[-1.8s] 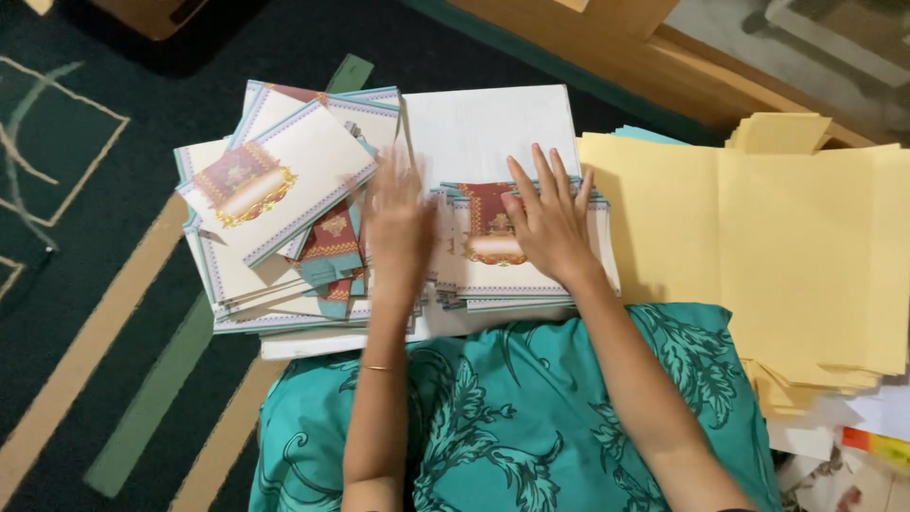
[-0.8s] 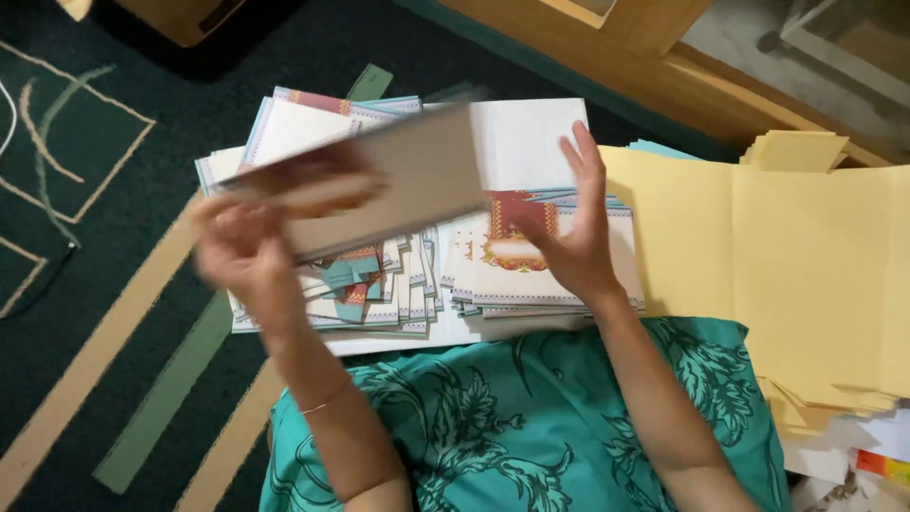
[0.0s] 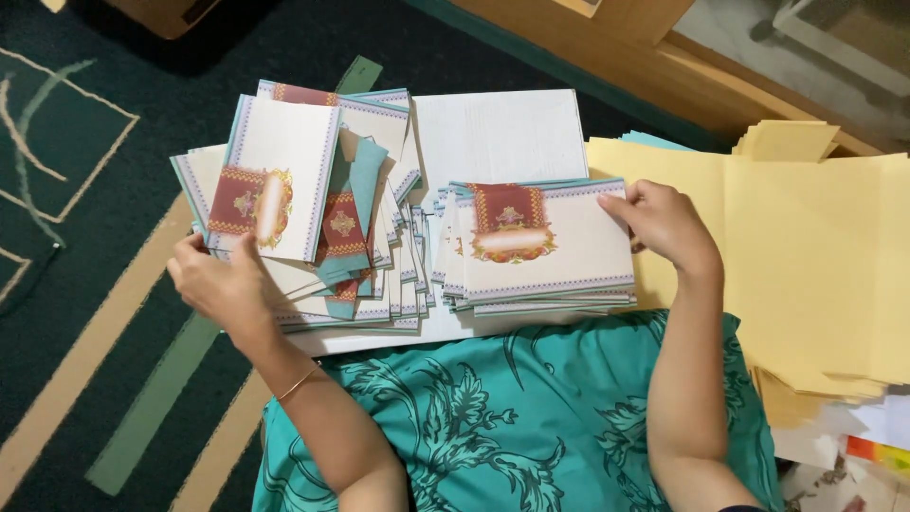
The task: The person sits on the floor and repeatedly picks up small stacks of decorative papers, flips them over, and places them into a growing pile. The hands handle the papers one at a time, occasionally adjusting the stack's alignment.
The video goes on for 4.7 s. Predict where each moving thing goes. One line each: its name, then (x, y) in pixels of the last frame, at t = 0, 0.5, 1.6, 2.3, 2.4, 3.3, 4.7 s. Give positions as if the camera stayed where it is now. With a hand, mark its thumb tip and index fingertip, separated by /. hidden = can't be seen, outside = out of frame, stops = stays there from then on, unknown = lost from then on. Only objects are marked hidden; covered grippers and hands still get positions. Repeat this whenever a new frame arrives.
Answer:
cream and maroon decorative card: (274, 178) (280, 175) (551, 257) (566, 264) (566, 264) (566, 264) hidden
cream and maroon decorative card: hidden hidden (266, 216) (299, 214) (327, 211) (481, 244) (540, 250)
cream and maroon decorative card: hidden hidden hidden hidden hidden (346, 205) (313, 206)
left hand: (255, 239)/(198, 240) (199, 221)/(195, 216) (482, 233)/(476, 214) (355, 216)/(342, 227) (380, 221)/(360, 234) (396, 295)/(427, 269) (360, 208)/(343, 200)
right hand: (601, 202)/(619, 214) (622, 182)/(656, 169) (553, 233)/(569, 183) (552, 232)/(590, 167) (552, 233)/(591, 167) (425, 296)/(408, 291) (526, 204)/(547, 156)

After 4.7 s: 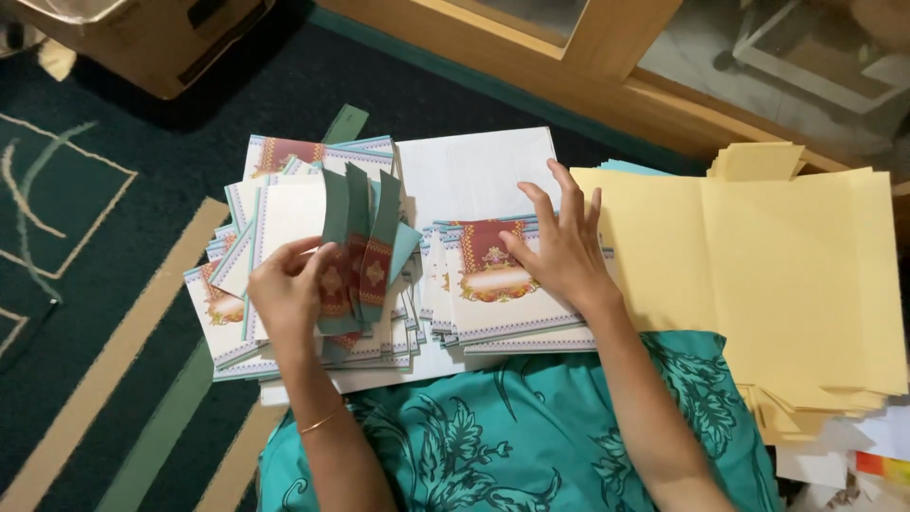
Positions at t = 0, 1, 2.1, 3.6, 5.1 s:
cream and maroon decorative card: (299, 249) (496, 280) (517, 273) hidden hidden
cream and maroon decorative card: hidden (321, 247) (315, 250) (520, 260) (523, 253)
cream and maroon decorative card: hidden hidden hidden (312, 246) (480, 312)
left hand: (344, 248)/(328, 241) (372, 389)/(427, 298) (355, 264)/(335, 240) (324, 238)/(285, 235) (402, 321)/(377, 225)
right hand: (502, 236)/(518, 190) (502, 300)/(504, 283) (490, 245)/(533, 186) (542, 223)/(567, 206) (546, 288)/(533, 257)

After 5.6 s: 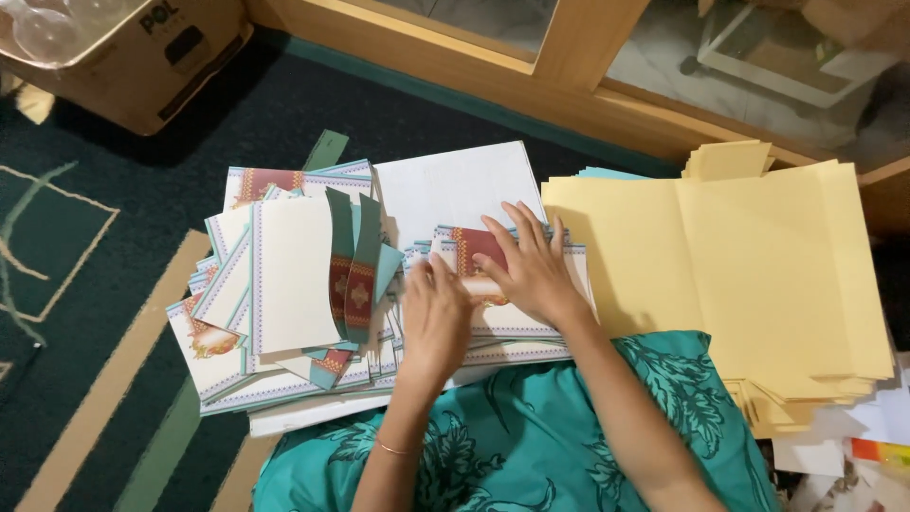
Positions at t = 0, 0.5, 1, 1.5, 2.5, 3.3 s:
cream and maroon decorative card: (303, 273) (302, 272) (302, 275) (430, 300) (501, 267) (501, 267)
cream and maroon decorative card: hidden hidden hidden (314, 249) (306, 256) (460, 305)
left hand: (479, 304)/(435, 254) (339, 288)/(312, 258) (290, 275)/(302, 270) (298, 288)/(358, 266) (280, 287)/(284, 256) (307, 321)/(317, 275)
right hand: (473, 257)/(483, 221) (473, 258)/(482, 223) (459, 253)/(477, 204) (448, 304)/(446, 299) (472, 245)/(512, 181) (511, 307)/(514, 294)

